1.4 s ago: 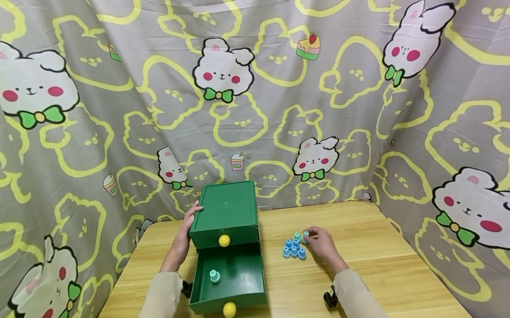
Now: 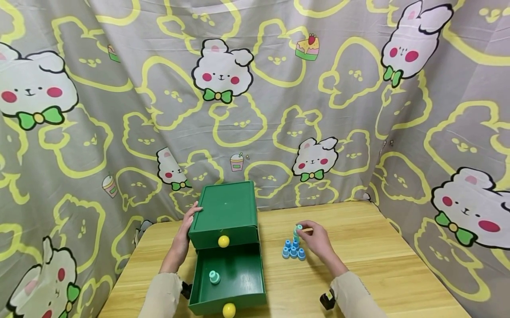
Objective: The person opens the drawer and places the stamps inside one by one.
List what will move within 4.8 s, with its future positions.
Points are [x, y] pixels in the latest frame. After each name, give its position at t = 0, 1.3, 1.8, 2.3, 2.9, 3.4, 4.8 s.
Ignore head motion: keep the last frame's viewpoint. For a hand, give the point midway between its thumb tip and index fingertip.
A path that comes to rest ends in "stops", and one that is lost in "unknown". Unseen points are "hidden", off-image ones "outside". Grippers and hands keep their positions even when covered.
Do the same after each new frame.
mint green stamp: [298, 230] [278, 233] [271, 240] [263, 247] [256, 249] [251, 251] [232, 262]
right hand: [298, 230] [278, 234] [269, 241] [261, 248] [254, 250] [249, 251] [229, 264]

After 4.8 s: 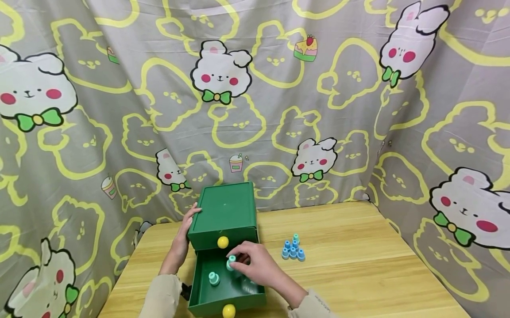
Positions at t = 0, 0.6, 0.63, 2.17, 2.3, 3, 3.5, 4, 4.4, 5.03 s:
mint green stamp: [231, 262] [225, 264] [225, 264] [223, 272] stops
right hand: [228, 264] [221, 267] [221, 267] [219, 275] [219, 276] [220, 277] [219, 277] [219, 277] [218, 274] [225, 269]

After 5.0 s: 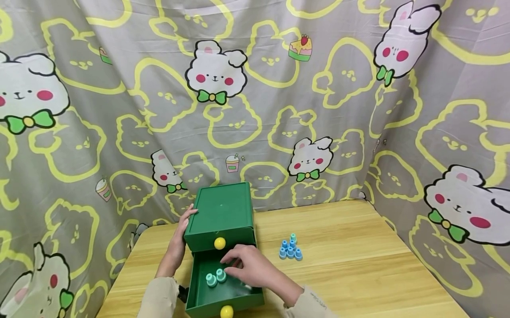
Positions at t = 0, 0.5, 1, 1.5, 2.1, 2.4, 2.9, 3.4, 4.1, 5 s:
mint green stamp: [293, 237] [293, 237] [293, 237] [293, 237] [293, 237] [293, 237] [293, 236] [293, 232] [289, 229] [278, 235]
right hand: [222, 270] [239, 257] [265, 236] [285, 225] [294, 235] [294, 237] [294, 236] [295, 230] [290, 228] [279, 234]

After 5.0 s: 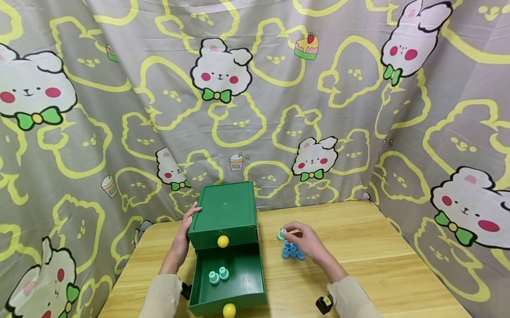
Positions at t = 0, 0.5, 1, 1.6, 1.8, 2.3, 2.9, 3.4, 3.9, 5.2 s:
mint green stamp: [282, 234] [274, 245] [263, 253] [259, 258] [257, 257] [252, 259] [247, 263] [243, 266] [241, 272] [242, 277]
right hand: [282, 234] [274, 244] [264, 254] [258, 258] [257, 257] [251, 260] [245, 265] [241, 269] [238, 273] [239, 277]

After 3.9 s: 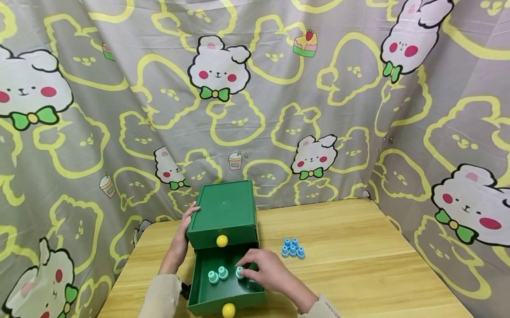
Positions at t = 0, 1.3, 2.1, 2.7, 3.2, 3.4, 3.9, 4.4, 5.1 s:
right hand: [237, 273] [238, 277] [241, 267] [234, 286] outside outside outside outside [223, 315]

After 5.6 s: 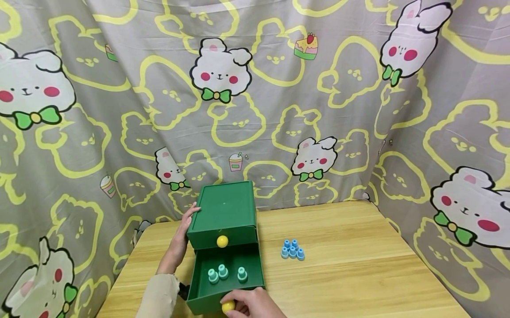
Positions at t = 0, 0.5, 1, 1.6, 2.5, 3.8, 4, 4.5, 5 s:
green drawer with yellow knob: [227, 280] [226, 276] [226, 272] [227, 266] [226, 261] [226, 255] stops
right hand: [222, 312] [221, 304] [221, 297] [221, 285] [222, 270] [223, 262] [223, 262] [224, 263] [228, 273]

